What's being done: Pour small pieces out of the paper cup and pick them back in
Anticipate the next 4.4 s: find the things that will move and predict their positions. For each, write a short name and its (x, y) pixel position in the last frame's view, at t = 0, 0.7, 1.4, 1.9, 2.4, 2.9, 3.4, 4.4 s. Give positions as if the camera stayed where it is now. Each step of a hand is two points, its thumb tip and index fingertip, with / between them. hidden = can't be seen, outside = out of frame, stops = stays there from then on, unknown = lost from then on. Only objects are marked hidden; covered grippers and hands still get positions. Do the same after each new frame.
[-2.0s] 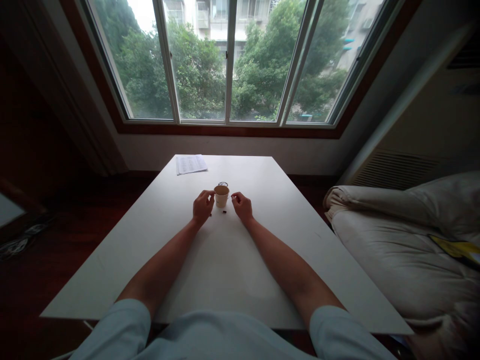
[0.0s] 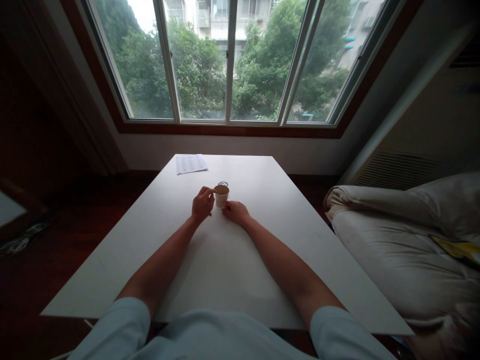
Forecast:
left hand: (212, 196)/(216, 193) (210, 213)/(210, 209) (212, 210)/(215, 208) (212, 209)/(216, 208) (213, 204)/(216, 205) (214, 198)/(216, 199) (213, 199)/(216, 198) (217, 200)/(219, 187)
right hand: (225, 210)/(227, 211) (221, 213)/(222, 212) (222, 210)/(223, 210) (223, 207)/(222, 207) (221, 204)/(217, 203) (221, 203)/(216, 198) (227, 200)/(222, 190) (228, 198)/(225, 191)

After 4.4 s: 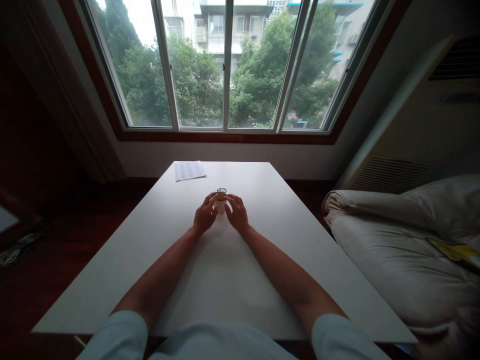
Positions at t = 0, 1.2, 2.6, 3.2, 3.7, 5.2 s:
brown paper cup: (221, 203) (221, 203) (246, 196) stops
left hand: (216, 207)/(219, 195) (210, 206)/(211, 199) (217, 216)/(220, 213) (219, 218)/(219, 209) stops
right hand: (228, 205)/(224, 198) (228, 208)/(229, 200) (249, 202)/(252, 200) (226, 214)/(225, 206) (222, 220)/(224, 207) (222, 222)/(226, 209)

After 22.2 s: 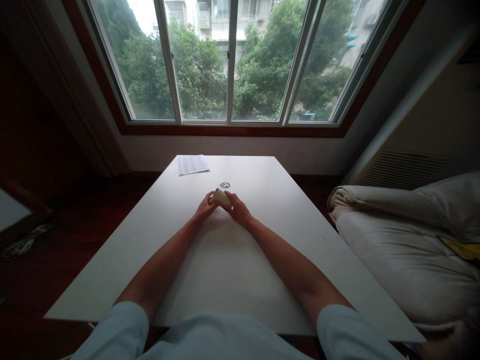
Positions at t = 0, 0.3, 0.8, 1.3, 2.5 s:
brown paper cup: (221, 199) (216, 198) (203, 192) (201, 190) (199, 190)
left hand: (220, 201)/(215, 192) (217, 199)/(214, 194) (205, 197)/(198, 191) (209, 202)/(209, 202) (221, 210)/(219, 201)
right hand: (224, 206)/(225, 192) (224, 209)/(223, 192) (227, 211)/(224, 196) (226, 211)/(223, 199) (228, 212)/(231, 201)

